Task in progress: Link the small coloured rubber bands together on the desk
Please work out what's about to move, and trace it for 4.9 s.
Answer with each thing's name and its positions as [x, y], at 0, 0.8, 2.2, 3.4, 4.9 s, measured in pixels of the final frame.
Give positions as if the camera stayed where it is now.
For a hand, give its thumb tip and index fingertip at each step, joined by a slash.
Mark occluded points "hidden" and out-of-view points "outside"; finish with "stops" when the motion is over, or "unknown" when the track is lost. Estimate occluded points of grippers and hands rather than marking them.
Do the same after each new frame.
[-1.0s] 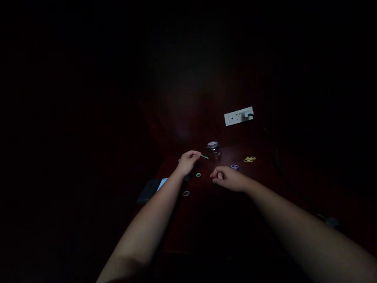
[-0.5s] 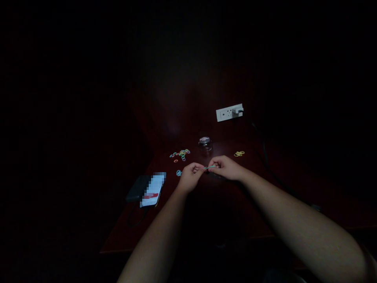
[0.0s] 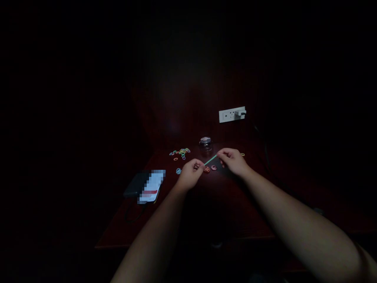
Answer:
green rubber band: [210, 160] [210, 166] stops
right hand: [217, 154]/[218, 158] [209, 166]/[212, 167] [207, 169]/[210, 173] stops

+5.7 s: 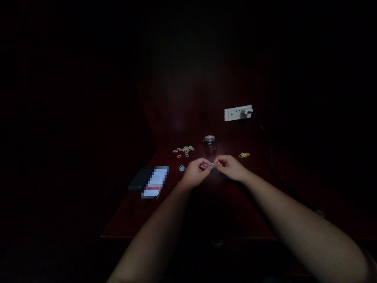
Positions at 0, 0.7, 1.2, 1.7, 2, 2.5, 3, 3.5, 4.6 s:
left hand: [213, 168]/[212, 167] [213, 168]/[212, 166] [213, 167]/[211, 163] [212, 165]/[212, 167] [212, 165]/[212, 166] [213, 165]/[213, 165] [211, 162]/[209, 159] [211, 163]/[209, 162] [213, 167]/[213, 166]

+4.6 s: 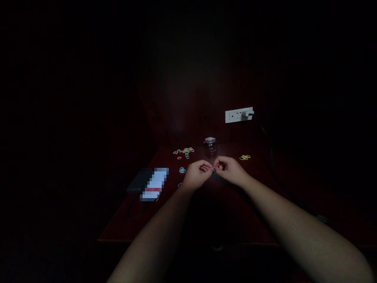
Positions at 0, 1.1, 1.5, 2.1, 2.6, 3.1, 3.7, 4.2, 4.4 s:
right hand: [216, 170]/[215, 170] [215, 166]/[212, 165] stops

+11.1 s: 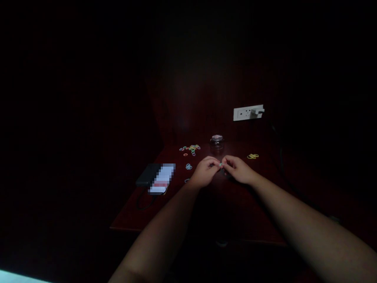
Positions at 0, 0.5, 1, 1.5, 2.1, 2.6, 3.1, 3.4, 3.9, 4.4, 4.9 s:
left hand: [220, 165]/[222, 168] [220, 165]/[222, 168] [219, 166]/[223, 170] [220, 166]/[224, 166] [221, 166]/[219, 161] [213, 160]/[212, 156] [218, 164]/[217, 160] [218, 162]/[216, 158] [218, 163]/[217, 159] [219, 165]/[220, 163] [219, 165]/[219, 164]

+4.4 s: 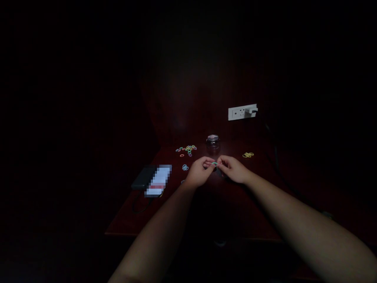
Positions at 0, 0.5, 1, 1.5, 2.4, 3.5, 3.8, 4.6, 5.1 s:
left hand: [216, 165]/[216, 163] [215, 165]/[215, 164] [214, 165]/[215, 164] [212, 161]/[214, 162] [208, 159]/[208, 158] [211, 161]/[211, 159] [214, 164]/[214, 161] stops

